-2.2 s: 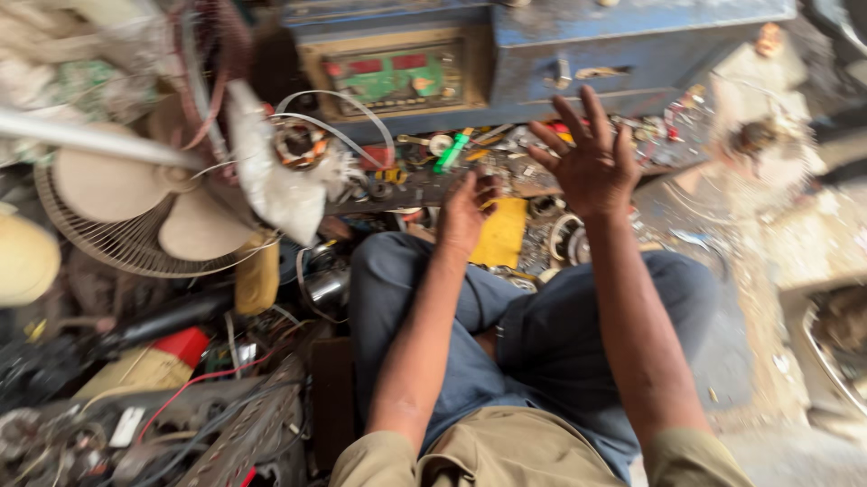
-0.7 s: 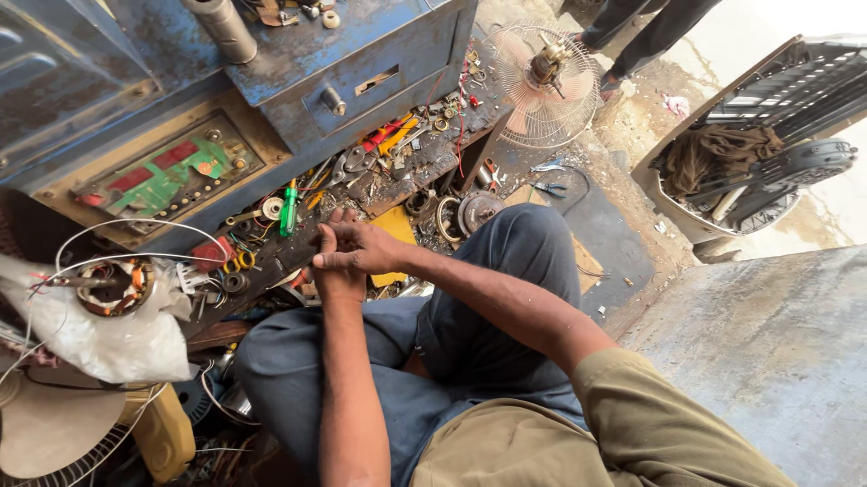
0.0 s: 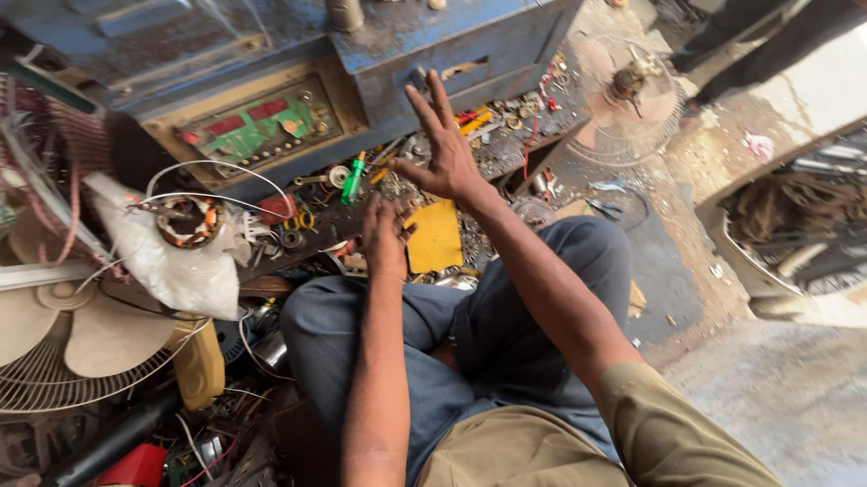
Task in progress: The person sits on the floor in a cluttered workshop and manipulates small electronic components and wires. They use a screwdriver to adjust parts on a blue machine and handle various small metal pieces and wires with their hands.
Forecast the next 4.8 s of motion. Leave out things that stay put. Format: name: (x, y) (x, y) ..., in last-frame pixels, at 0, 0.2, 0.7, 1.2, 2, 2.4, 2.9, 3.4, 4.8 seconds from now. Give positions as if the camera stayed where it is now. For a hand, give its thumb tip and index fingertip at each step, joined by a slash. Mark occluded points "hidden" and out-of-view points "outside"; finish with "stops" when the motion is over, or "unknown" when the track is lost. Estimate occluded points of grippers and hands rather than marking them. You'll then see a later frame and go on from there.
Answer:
left hand: (384, 203)/(378, 191) (397, 207)/(387, 195) (400, 204)/(402, 195) (403, 205)/(406, 195) (403, 198)/(406, 189) (403, 201)/(406, 194) (406, 199)/(409, 191) (403, 198)/(408, 192) (405, 208)/(411, 204)
right hand: (391, 165)/(412, 86) (395, 164)/(412, 89) (409, 168)/(413, 111) (406, 161)/(408, 118) (416, 173)/(423, 151) (414, 209)/(402, 167) (447, 150)/(447, 148) (533, 155)/(538, 164) (422, 248)/(415, 218)

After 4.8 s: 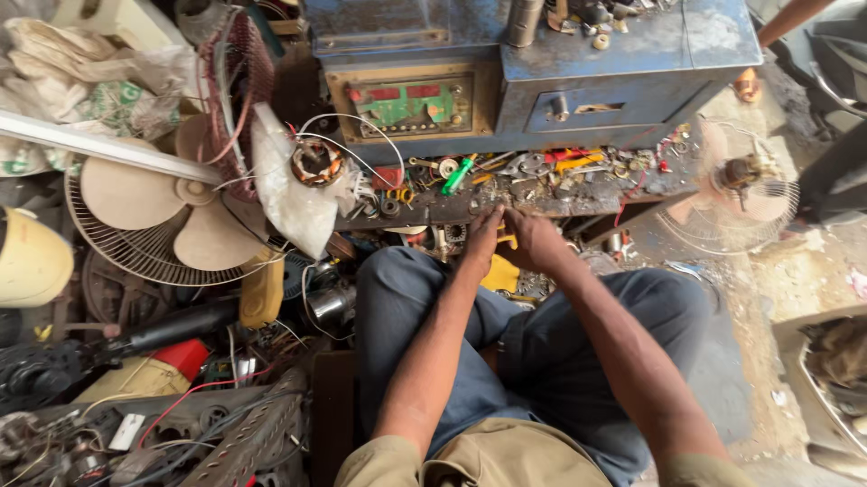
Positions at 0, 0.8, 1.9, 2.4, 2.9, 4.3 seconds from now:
left hand: (501, 211)/(506, 211) (484, 232)/(497, 229) (500, 249)/(478, 219) (499, 256)/(503, 221) (531, 294)/(528, 236) (519, 263)/(526, 232)
right hand: (508, 249)/(511, 220) (510, 243)/(513, 227) (508, 250)/(531, 201) (484, 272)/(479, 240) (487, 259)/(480, 246) (481, 252)/(476, 244)

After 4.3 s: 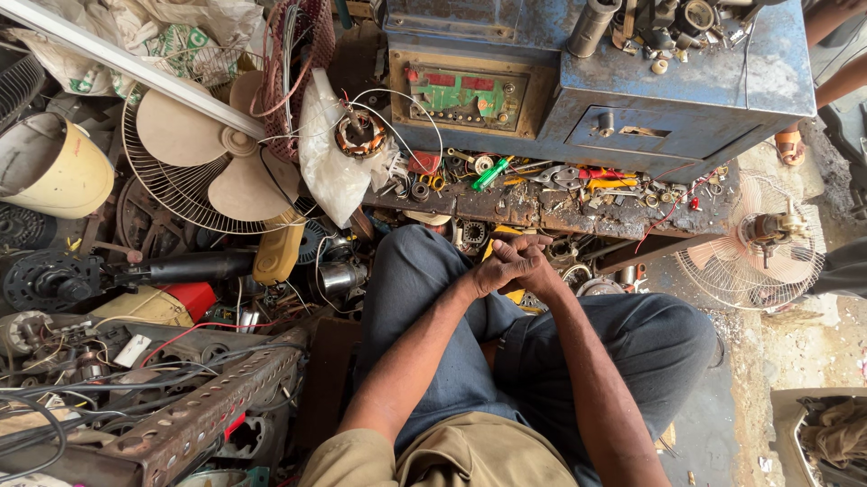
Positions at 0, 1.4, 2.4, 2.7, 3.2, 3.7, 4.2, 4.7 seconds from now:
left hand: (535, 263)/(548, 237) (509, 217)/(513, 211) (510, 220)/(518, 222) (514, 221)/(522, 223) (523, 224)/(528, 225) (530, 225)/(535, 228) (541, 304)/(535, 279) (542, 303)/(536, 277)
right hand: (499, 248)/(495, 241) (813, 274)/(786, 273) (681, 288)/(725, 271) (601, 214)/(618, 170) (575, 227)/(585, 189) (578, 205)/(614, 145) (580, 197)/(632, 139) (581, 199)/(628, 141)

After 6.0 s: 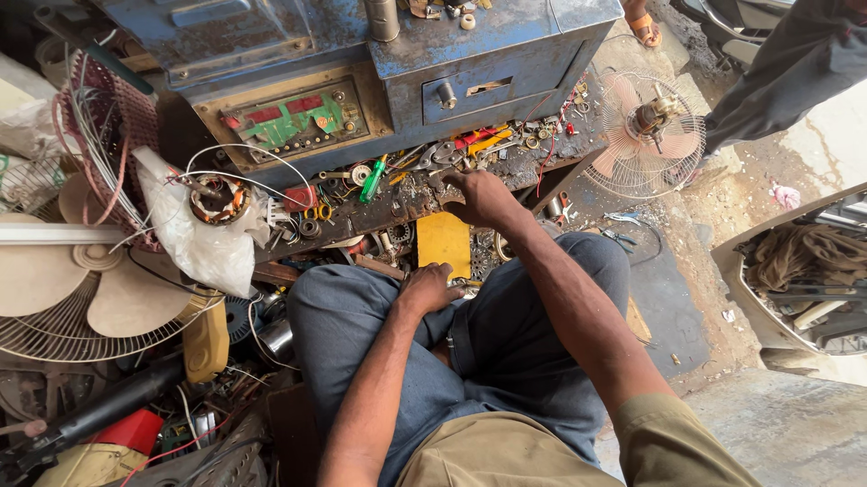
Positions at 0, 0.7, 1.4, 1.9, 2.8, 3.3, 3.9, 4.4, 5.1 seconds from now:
left hand: (461, 293)/(445, 272) (466, 294)/(453, 272) (465, 304)/(448, 284) (471, 302)/(449, 286) (469, 295)/(455, 278) (449, 309)/(443, 293) (386, 478)/(357, 484) (401, 434)/(389, 474) (457, 220)/(462, 215)
right hand: (451, 206)/(447, 177) (450, 198)/(442, 165) (454, 227)/(455, 199) (444, 206)/(464, 208) (456, 236)/(455, 212) (443, 218)/(444, 159) (454, 210)/(451, 181) (452, 210)/(449, 183) (449, 218)/(455, 200)

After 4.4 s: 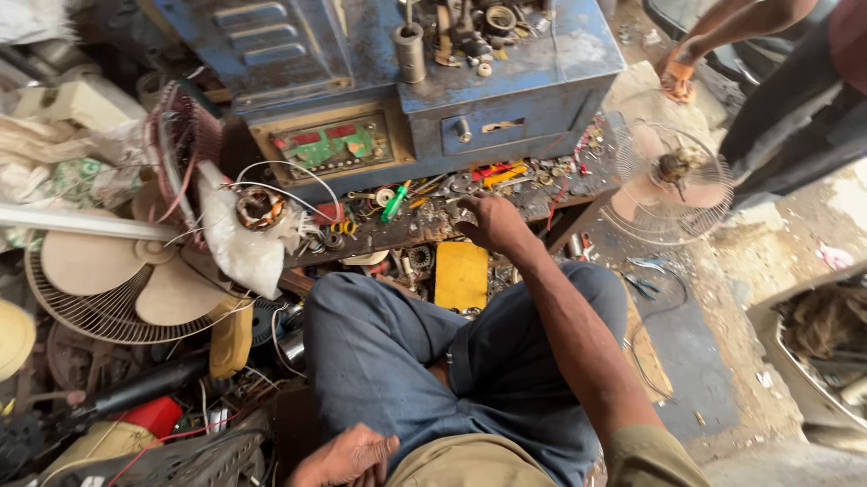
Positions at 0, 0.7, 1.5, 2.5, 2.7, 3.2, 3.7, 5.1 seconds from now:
left hand: (394, 434)/(379, 474) (468, 240)/(474, 236) (466, 242)/(472, 250) (470, 238)/(470, 250) (468, 236)/(469, 247) (454, 231)/(457, 231) stops
right hand: (460, 227)/(458, 202) (457, 235)/(464, 219) (462, 256)/(455, 220) (468, 245)/(456, 227) (468, 246)/(451, 216) (453, 230)/(454, 195) (457, 232)/(457, 209) (458, 231)/(459, 212)

